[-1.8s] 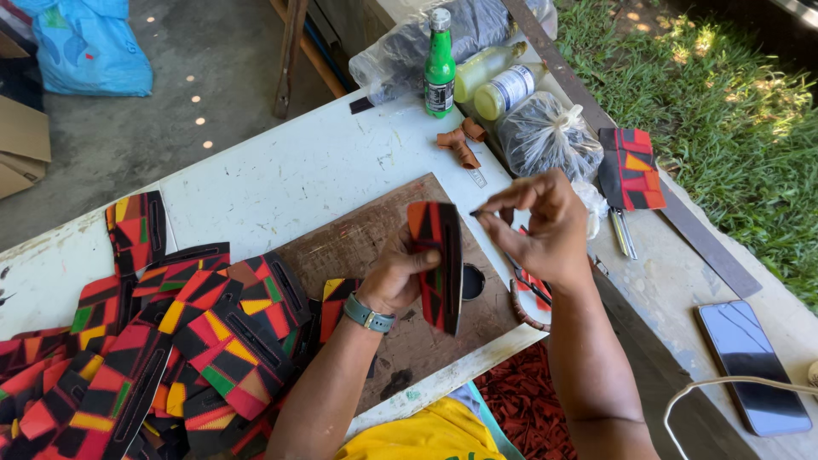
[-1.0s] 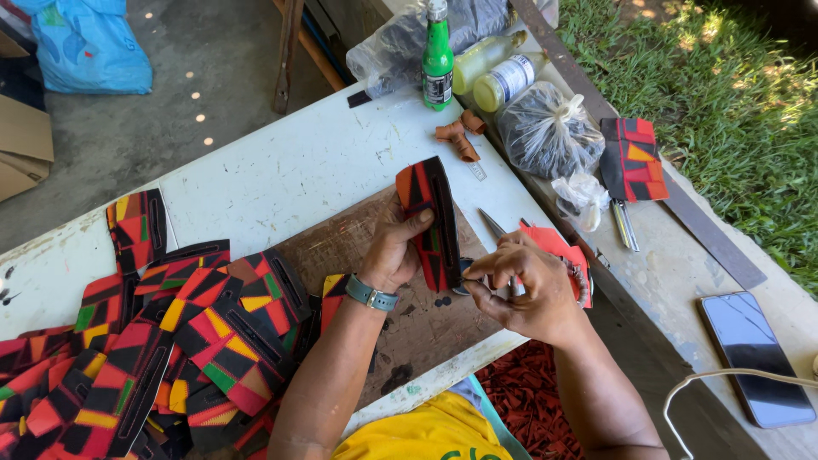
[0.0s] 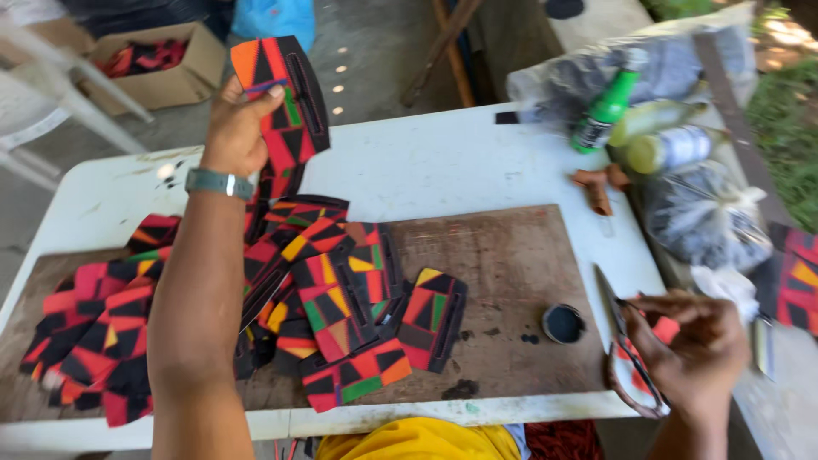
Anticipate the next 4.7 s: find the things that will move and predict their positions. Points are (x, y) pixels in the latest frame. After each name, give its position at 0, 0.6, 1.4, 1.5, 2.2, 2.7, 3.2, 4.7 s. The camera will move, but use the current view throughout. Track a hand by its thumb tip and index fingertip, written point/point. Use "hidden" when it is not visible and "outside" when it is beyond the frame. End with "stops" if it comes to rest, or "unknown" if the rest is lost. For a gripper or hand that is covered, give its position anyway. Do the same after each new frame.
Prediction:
small dye applicator stick: (622, 302) (588, 303) (520, 330) (516, 329) (534, 305) (541, 300) (579, 286) (612, 264)
patterned pouch panel with orange corner: (281, 100) (284, 160) (274, 159) stops
patterned pouch panel with yellow corner: (432, 319) (432, 319) (432, 319) (432, 319) (424, 296) (440, 276) (502, 253) (551, 280)
left hand: (281, 92)/(272, 70) (288, 154)/(278, 146) (404, 287)/(401, 239) (408, 292)/(404, 253) (406, 285)/(408, 266) (435, 275)/(437, 231) (505, 256)/(512, 223) (555, 277)/(573, 235)
right hand: (633, 313)/(676, 317) (597, 310)/(628, 313) (528, 337)/(539, 334) (520, 334)/(529, 335) (532, 312)/(546, 305) (539, 303)/(551, 290) (582, 295)/(610, 292) (614, 269)/(673, 280)

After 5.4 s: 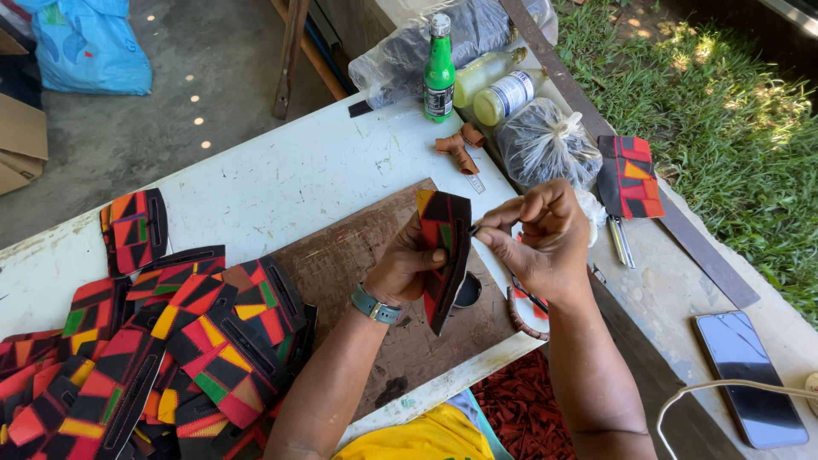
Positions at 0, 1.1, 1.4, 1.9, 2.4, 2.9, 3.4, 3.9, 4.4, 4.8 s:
small dye applicator stick: (476, 229) (471, 237) (475, 234) (481, 284) (471, 258) (482, 207) (498, 249) (481, 260) stops
patterned pouch panel with yellow corner: (445, 258) (435, 224) (438, 225) (431, 216) (439, 251) (424, 264) (105, 195) (148, 215) (144, 223) (144, 223)
patterned pouch panel with brown corner: (262, 302) (262, 302) (262, 302) (262, 302) (262, 302) (262, 302) (262, 302) (262, 302) (268, 287) (257, 244)
left hand: (442, 253)/(447, 211) (436, 224)/(430, 186) (438, 227)/(433, 187) (431, 216)/(425, 182) (441, 248)/(445, 208) (430, 260)/(438, 215) (122, 191)/(103, 176) (163, 218)/(114, 194) (260, 266)/(242, 250) (221, 220)/(206, 222)
right hand: (485, 234)/(528, 213) (479, 242)/(519, 217) (483, 241)/(524, 220) (487, 292)/(525, 277) (479, 263)/(520, 250) (494, 211)/(534, 196) (508, 253)/(535, 244) (494, 266)/(511, 244) (462, 275)/(466, 259) (472, 278)/(474, 265)

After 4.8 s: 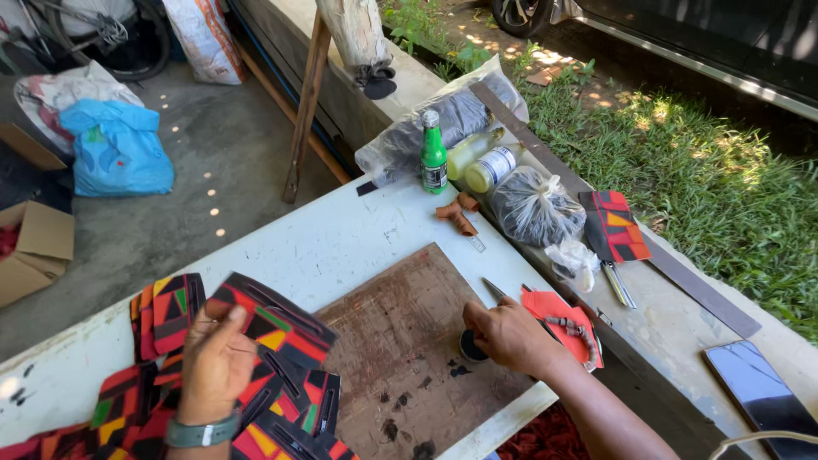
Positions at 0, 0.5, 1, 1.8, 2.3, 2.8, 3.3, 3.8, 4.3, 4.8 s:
small dye applicator stick: (483, 314) (485, 311) (473, 327) (471, 298) (468, 267) (463, 286) (460, 310) (464, 325) (471, 339) (467, 344)
patterned pouch panel with brown corner: (271, 327) (390, 301) (429, 279) (444, 298) (449, 325) (441, 320) (427, 288) (426, 281) (430, 282) (423, 284)
left hand: (238, 309)/(225, 312) (369, 282)/(365, 261) (423, 258)/(424, 232) (439, 273)/(442, 254) (444, 303)/(447, 278) (437, 299)/(440, 276) (422, 265)/(420, 246) (420, 260)/(417, 235) (423, 259)/(420, 237) (414, 260)/(408, 239)
right hand: (476, 338)/(476, 325) (495, 314)/(517, 297) (482, 332)/(516, 313) (477, 303)/(512, 289) (478, 270)/(512, 252) (469, 284)/(499, 263) (467, 315)/(497, 296) (471, 330)/(502, 315) (476, 344)/(511, 330) (474, 346)/(512, 331)

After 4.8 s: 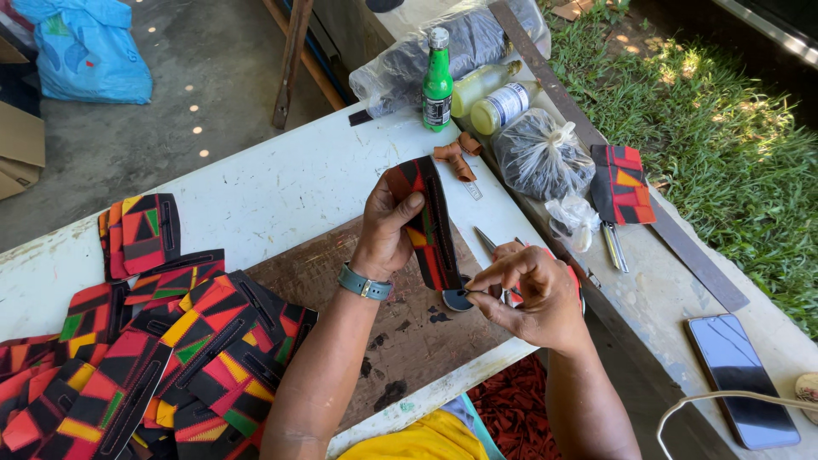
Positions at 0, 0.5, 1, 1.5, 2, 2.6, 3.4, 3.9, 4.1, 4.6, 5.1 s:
small dye applicator stick: (465, 291) (474, 243) (488, 250) (465, 274) (457, 278) (461, 282) (462, 280) (464, 279) (464, 278) (486, 259) (466, 263)
patterned pouch panel with brown corner: (427, 224) (444, 271) (339, 238) (126, 212) (147, 220) stops
patterned pouch panel with thin yellow stripe: (175, 277) (175, 277) (175, 277) (175, 277) (175, 277) (167, 281) (103, 242) (302, 286) (318, 259) (428, 205) (434, 204)
left hand: (417, 197)/(414, 173) (440, 246)/(446, 221) (331, 236)/(310, 180) (140, 204)/(120, 186) (161, 218)/(126, 208) (172, 296)/(135, 297) (81, 254)/(59, 260) (311, 288)/(306, 278) (322, 264)/(317, 254) (429, 203)/(431, 177) (434, 203)/(435, 177)
right hand: (472, 294)/(516, 284) (482, 247)/(523, 233) (501, 254)/(532, 241) (478, 279)/(496, 258) (470, 282)/(486, 264) (473, 285)/(490, 264) (443, 286)/(447, 268) (457, 291)/(460, 277) (468, 286)/(481, 270) (496, 267)/(535, 256) (469, 270)/(510, 263)

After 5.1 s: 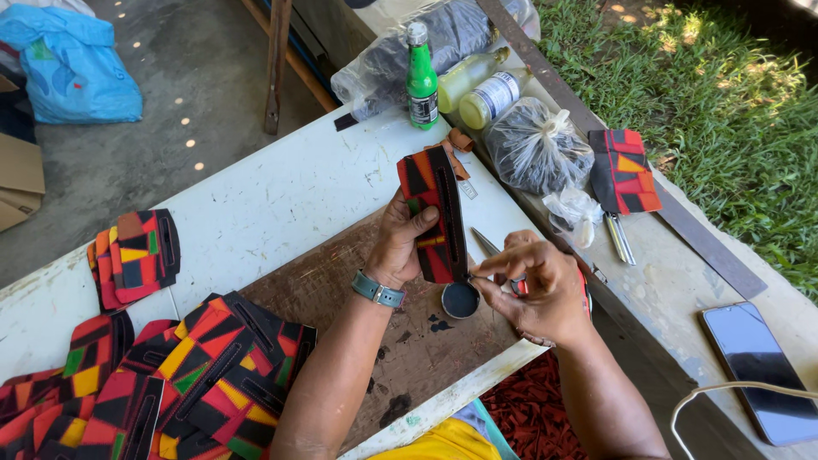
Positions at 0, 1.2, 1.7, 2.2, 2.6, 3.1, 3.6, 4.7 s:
small dye applicator stick: (470, 276) (470, 250) (460, 260) (467, 302) (467, 281) (470, 253) (455, 299) (476, 272)
patterned pouch panel with thin yellow stripe: (433, 215) (436, 275) (424, 233) (425, 225) (437, 256) (432, 293) (418, 233) (130, 238)
left hand: (433, 212)/(434, 185) (433, 271)/(447, 238) (426, 229)/(431, 207) (425, 221)/(429, 197) (436, 249)/(441, 219) (429, 288)/(443, 254) (416, 228)/(419, 206) (141, 234)/(120, 216)
right hand: (475, 283)/(517, 275) (477, 254)/(518, 250) (472, 262)/(512, 255) (473, 309)/(513, 304) (473, 286)/(514, 282) (478, 258)/(517, 248) (460, 304)/(499, 299) (486, 277)/(509, 265)

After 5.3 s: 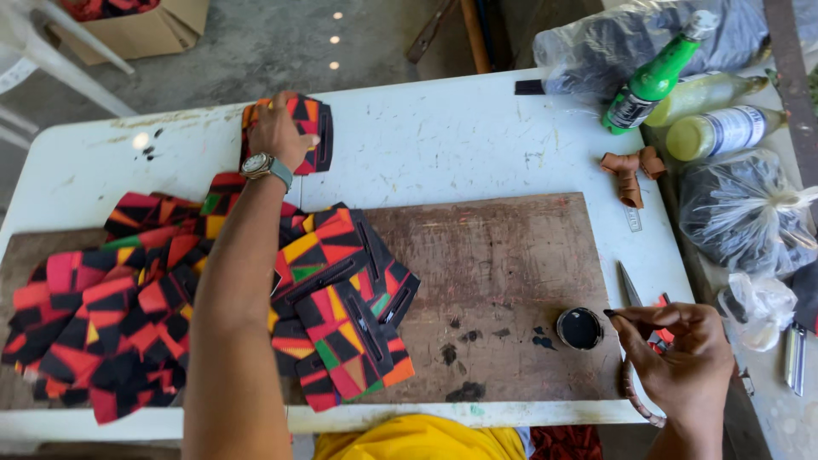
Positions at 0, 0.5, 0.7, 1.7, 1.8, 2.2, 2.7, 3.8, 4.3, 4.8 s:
small dye applicator stick: (611, 313) hidden hidden (684, 332) (677, 334) (659, 340) (664, 316) (655, 302) (639, 303) (626, 304)
patterned pouch panel with thin yellow stripe: (304, 133) (325, 134) stops
patterned pouch panel with green triangle: (320, 252) (334, 251) (347, 250) (591, 235) (599, 233) (633, 246) (624, 276) (614, 277) (556, 229) (561, 237)
left hand: (317, 138)/(285, 97) (354, 248)/(340, 213) (367, 222)/(349, 202) (597, 205)/(605, 181) (605, 201)/(613, 180) (647, 214)/(664, 187) (636, 244)/(653, 225) (623, 248)/(636, 225) (555, 215)/(558, 186) (561, 225)/(570, 209)
right hand: (624, 321)/(658, 314) (589, 317)/(604, 303) (596, 327)/(614, 318) (688, 343)/(757, 358) (679, 343)/(753, 362) (660, 347)/(736, 369) (666, 327)/(734, 340) (659, 314)/(723, 323) (606, 319)/(627, 309) (628, 317)/(659, 311)

